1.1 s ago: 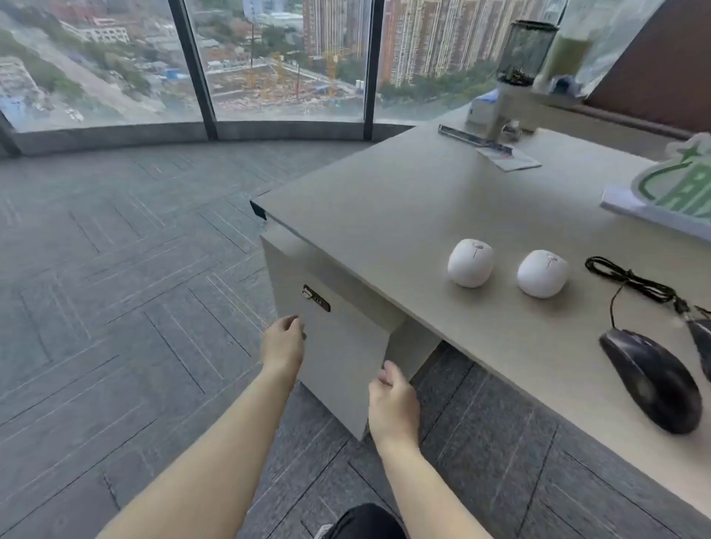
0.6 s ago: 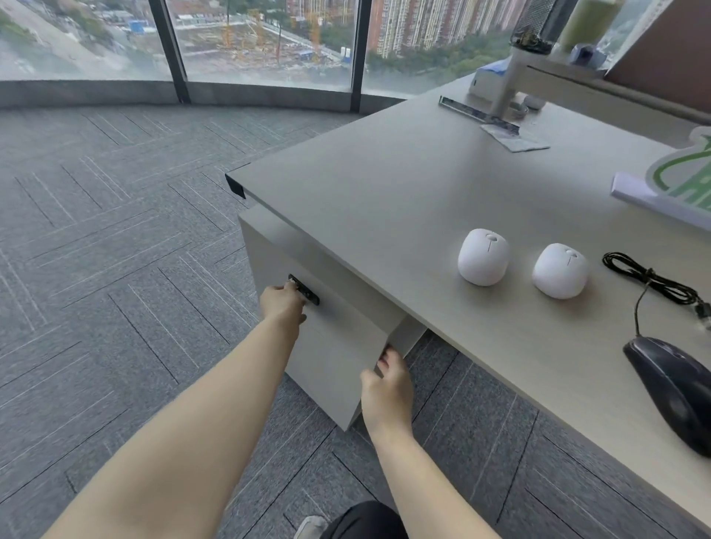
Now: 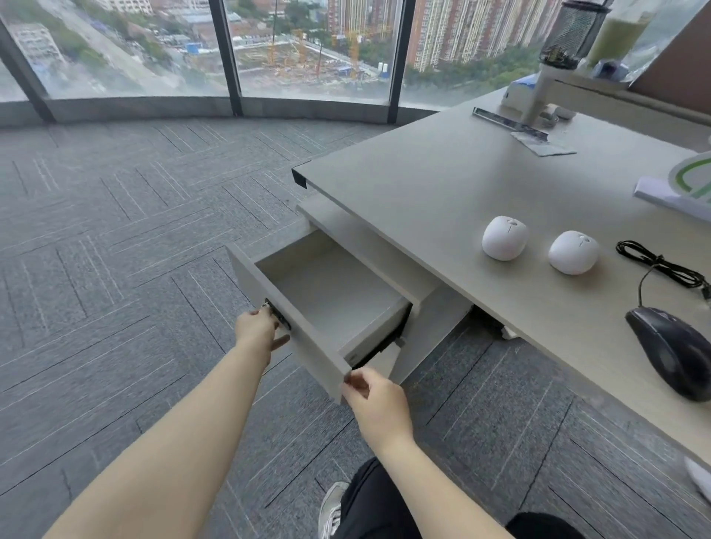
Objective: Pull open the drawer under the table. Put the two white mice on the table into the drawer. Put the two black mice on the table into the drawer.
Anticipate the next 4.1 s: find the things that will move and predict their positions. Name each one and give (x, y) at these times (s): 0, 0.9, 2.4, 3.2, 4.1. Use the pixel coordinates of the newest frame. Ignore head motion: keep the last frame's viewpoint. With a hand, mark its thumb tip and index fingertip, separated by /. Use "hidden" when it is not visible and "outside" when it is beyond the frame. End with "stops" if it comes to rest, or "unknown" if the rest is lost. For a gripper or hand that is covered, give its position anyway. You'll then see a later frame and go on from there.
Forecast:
beige wooden drawer: (317, 306) (283, 331) stops
white wireless mouse: (504, 238) (504, 238) (272, 303) hidden (290, 305)
white wireless mouse: (573, 252) (573, 252) (327, 300) hidden (343, 317)
black wired mouse: (672, 350) (672, 350) (672, 350) (672, 350) (640, 317)
left hand: (268, 310)/(273, 312) (243, 295)/(243, 277) (276, 315)/(266, 299) (358, 234)/(363, 226) (658, 338)/(643, 305)
right hand: (342, 383)/(341, 382) (363, 356)/(349, 352) (324, 308)/(325, 290) (391, 238)/(375, 233) outside

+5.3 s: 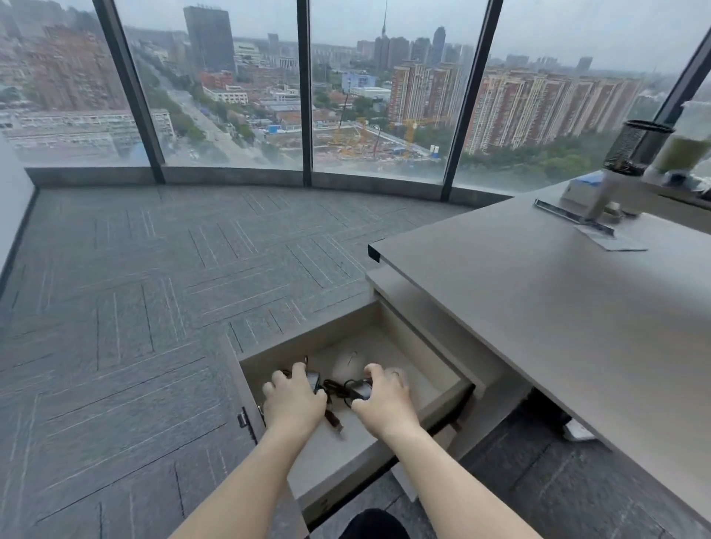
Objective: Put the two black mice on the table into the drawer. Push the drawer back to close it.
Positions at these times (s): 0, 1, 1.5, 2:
beige wooden drawer: (344, 395) (344, 395) (346, 398) (378, 369)
black wired mouse: (302, 383) (299, 448) stops
black wired mouse: (361, 390) (357, 436) stops
left hand: (318, 389)/(301, 369) (231, 422)/(236, 400) (266, 460)/(274, 427) (352, 409)/(351, 382)
right hand: (360, 400)/(367, 369) (339, 468)/(342, 480) (299, 531)/(319, 519) (396, 449)/(416, 449)

